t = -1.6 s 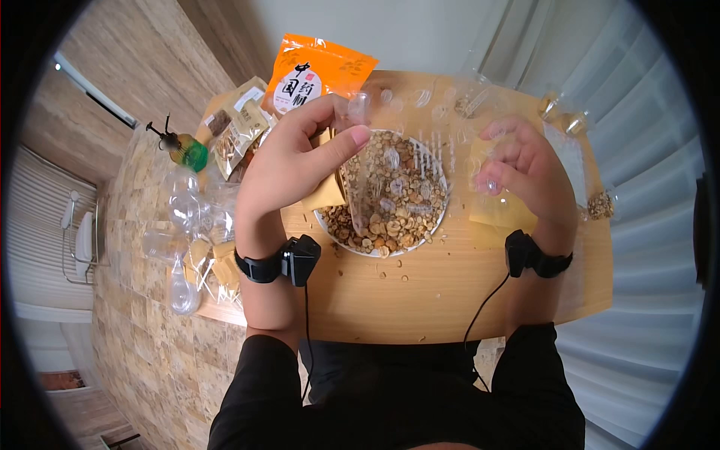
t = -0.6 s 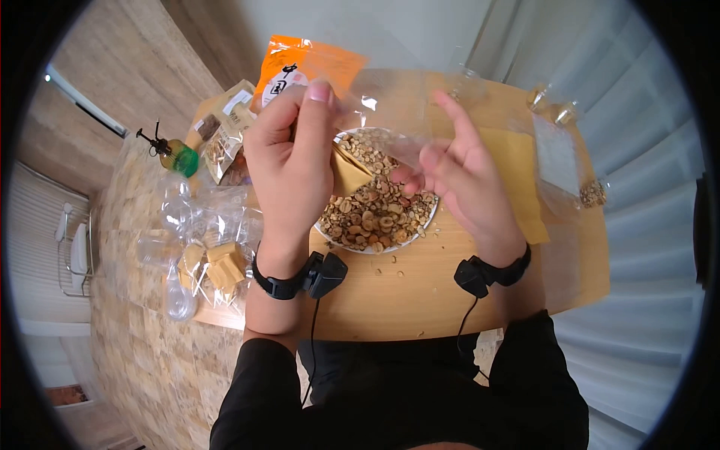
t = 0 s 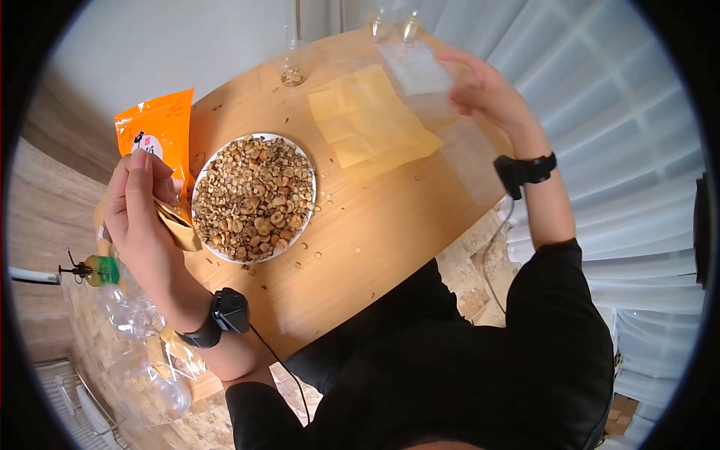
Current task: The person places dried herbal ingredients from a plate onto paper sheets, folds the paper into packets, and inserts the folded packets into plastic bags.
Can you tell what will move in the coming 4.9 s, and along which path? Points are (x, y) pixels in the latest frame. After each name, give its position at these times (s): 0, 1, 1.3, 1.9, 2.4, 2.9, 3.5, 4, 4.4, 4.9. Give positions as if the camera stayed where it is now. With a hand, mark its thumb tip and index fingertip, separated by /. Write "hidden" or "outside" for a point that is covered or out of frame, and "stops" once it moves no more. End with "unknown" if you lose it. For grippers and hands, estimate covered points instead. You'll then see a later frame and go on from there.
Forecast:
clear printed plastic bag: (444, 96) (439, 131) stops
yellow paper packet: (180, 228) (228, 201) (237, 206) (246, 172) (240, 180) (249, 172) (250, 177) (244, 175) (243, 176) (239, 163)
left hand: (141, 156)/(160, 168) (200, 202)/(206, 197) (210, 201)/(212, 201) (231, 203)/(230, 181) (213, 211)/(211, 190) (247, 205)/(241, 201) (248, 204)/(242, 202) (230, 201)/(231, 201) (213, 202)/(206, 195) (219, 200)/(211, 190)
right hand: (451, 95)/(439, 62) (301, 222)/(266, 177) (254, 215)/(215, 185) (266, 201)/(240, 160) (262, 188)/(243, 152) (258, 173)/(244, 147) (263, 186)/(241, 157) (260, 176)/(239, 155) (255, 150)/(238, 146) (260, 138)/(246, 131)

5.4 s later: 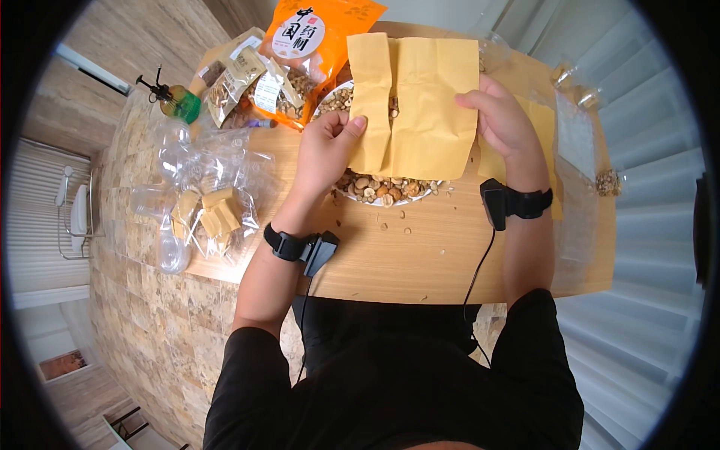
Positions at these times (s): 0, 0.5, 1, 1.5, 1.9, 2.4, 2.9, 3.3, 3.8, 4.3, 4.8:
yellow paper packet: (414, 107) (417, 97) (413, 66) (443, 83) (533, 109) (552, 148) (519, 153) (516, 160) (512, 148) (527, 139) (527, 139)
left hand: (362, 119)/(359, 133) (343, 108)/(350, 118) (321, 101)/(327, 103) (323, 105)/(331, 115) (344, 111)/(349, 128) (346, 112)/(351, 129) (343, 111)/(349, 128) (345, 112)/(351, 129) (348, 114)/(356, 127) (340, 211)/(340, 206) (203, 214)/(174, 206)
right hand: (458, 93)/(443, 76) (478, 86)/(466, 77) (492, 70)/(485, 64) (532, 64)/(541, 30) (590, 136)/(600, 110) (593, 191)/(605, 172) (557, 223)/(550, 227) (511, 176)/(532, 141) (502, 176)/(501, 116) (505, 157)/(503, 100) (427, 237)/(397, 174)

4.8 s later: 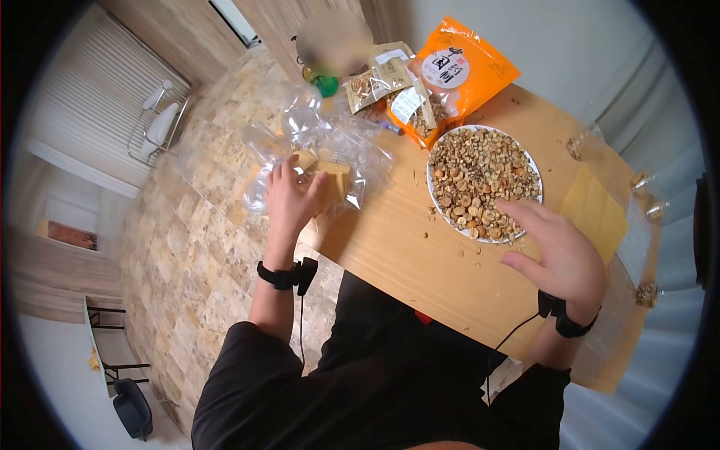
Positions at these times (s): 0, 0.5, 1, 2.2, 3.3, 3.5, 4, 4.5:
clear printed plastic bag: (338, 166) (333, 148) (529, 105) (524, 184) (565, 182) (562, 183) (574, 183) (589, 138)
yellow paper packet: (330, 183) (331, 170) (542, 154) (546, 214) (456, 90) (464, 151) (465, 193) (502, 202)
left hand: (318, 175)/(294, 156) (315, 152)/(313, 142) (511, 126)/(510, 112) (499, 168)/(501, 137) (452, 72)/(476, 59) (506, 115)/(508, 135) (524, 184)/(512, 187) (548, 141)/(550, 161)
right hand: (508, 261)/(505, 206) (519, 263)/(517, 210) (563, 197)/(577, 143) (570, 220)/(573, 178) (639, 198)/(650, 154) (633, 193)/(643, 150) (621, 183)/(633, 146) (562, 179)/(560, 159)

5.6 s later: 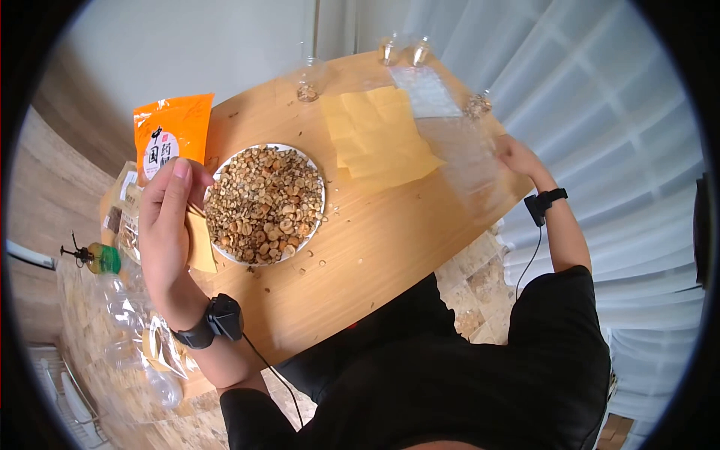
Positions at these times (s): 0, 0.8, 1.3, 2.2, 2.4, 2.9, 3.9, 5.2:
clear printed plastic bag: (467, 163) (458, 151) stops
yellow paper packet: (199, 242) (227, 194) (240, 146) (259, 147) (255, 157) (249, 169) (259, 164) (266, 156)
left hand: (180, 164)/(204, 181) (174, 152)/(190, 157) (240, 172)/(216, 137) (232, 177)/(217, 164) (249, 181)/(231, 163) (220, 164)/(222, 153) (236, 163)/(212, 146) (221, 166)/(204, 163)
right hand: (499, 156)/(493, 144) (224, 231)/(202, 165) (252, 151)/(233, 126) (268, 126)/(251, 115) (256, 135)/(246, 135) (262, 137)/(256, 137) (262, 123)/(246, 134) (281, 109)/(262, 116)

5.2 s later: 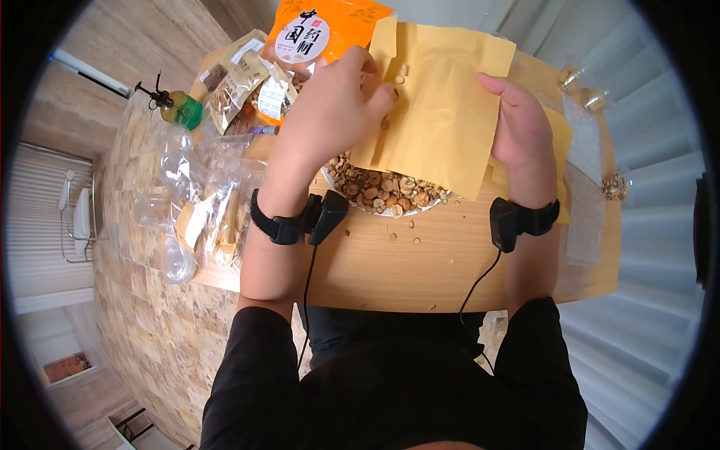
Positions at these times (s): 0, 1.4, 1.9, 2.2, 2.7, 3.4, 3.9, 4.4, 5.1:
yellow paper packet: (433, 107) (421, 63) (421, 74) (431, 75) (386, 119) (553, 133) (532, 148) stops
left hand: (386, 88)/(364, 73) (333, 39)/(337, 38) (292, 22)/(310, 34) (297, 31)/(319, 30) (280, 113)/(302, 100) (279, 120)/(292, 142) (281, 122)/(294, 141) (401, 202)/(408, 171) (416, 194)/(422, 153)
right hand: (484, 75)/(456, 66) (511, 59)/(486, 51) (549, 57)/(534, 56) (558, 60)/(544, 69) (501, 68)/(492, 52) (596, 193)/(597, 180) (534, 239)/(537, 220) (466, 236)/(463, 232) (439, 211)/(436, 208)

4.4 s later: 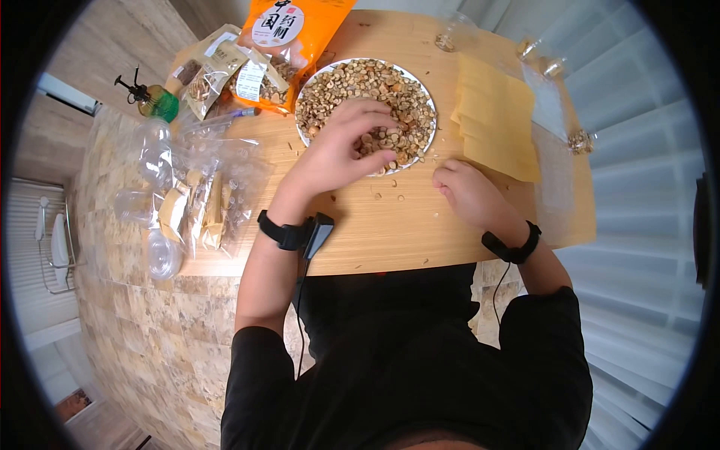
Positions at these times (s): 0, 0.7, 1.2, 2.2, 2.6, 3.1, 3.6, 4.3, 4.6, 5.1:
clear printed plastic bag: (219, 193) (219, 193) (219, 193) (207, 177) (197, 184) (351, 52) (490, 39) (426, 66) (433, 57) (461, 44)
yellow paper packet: (213, 209) (213, 209) (211, 205) (209, 196) (201, 192) (381, 90) (515, 87) (436, 88) (412, 79) (238, 71)
left hand: (386, 154)/(390, 124) (398, 150)/(399, 112) (243, 210)/(227, 190) (205, 178)/(194, 171) (145, 181)/(145, 177) (281, 1)/outside outside (393, 53)/(407, 24) (394, 42)/(392, 28) outside
right hand: (447, 188)/(444, 185) (420, 165)/(417, 162) (422, 162)/(414, 150) (435, 173)/(404, 135) (438, 170)/(404, 130) (432, 167)/(429, 31) (559, 97)/(509, 50) (484, 86)/(454, 57) (489, 72)/(457, 53) (562, 52)/(509, 18)

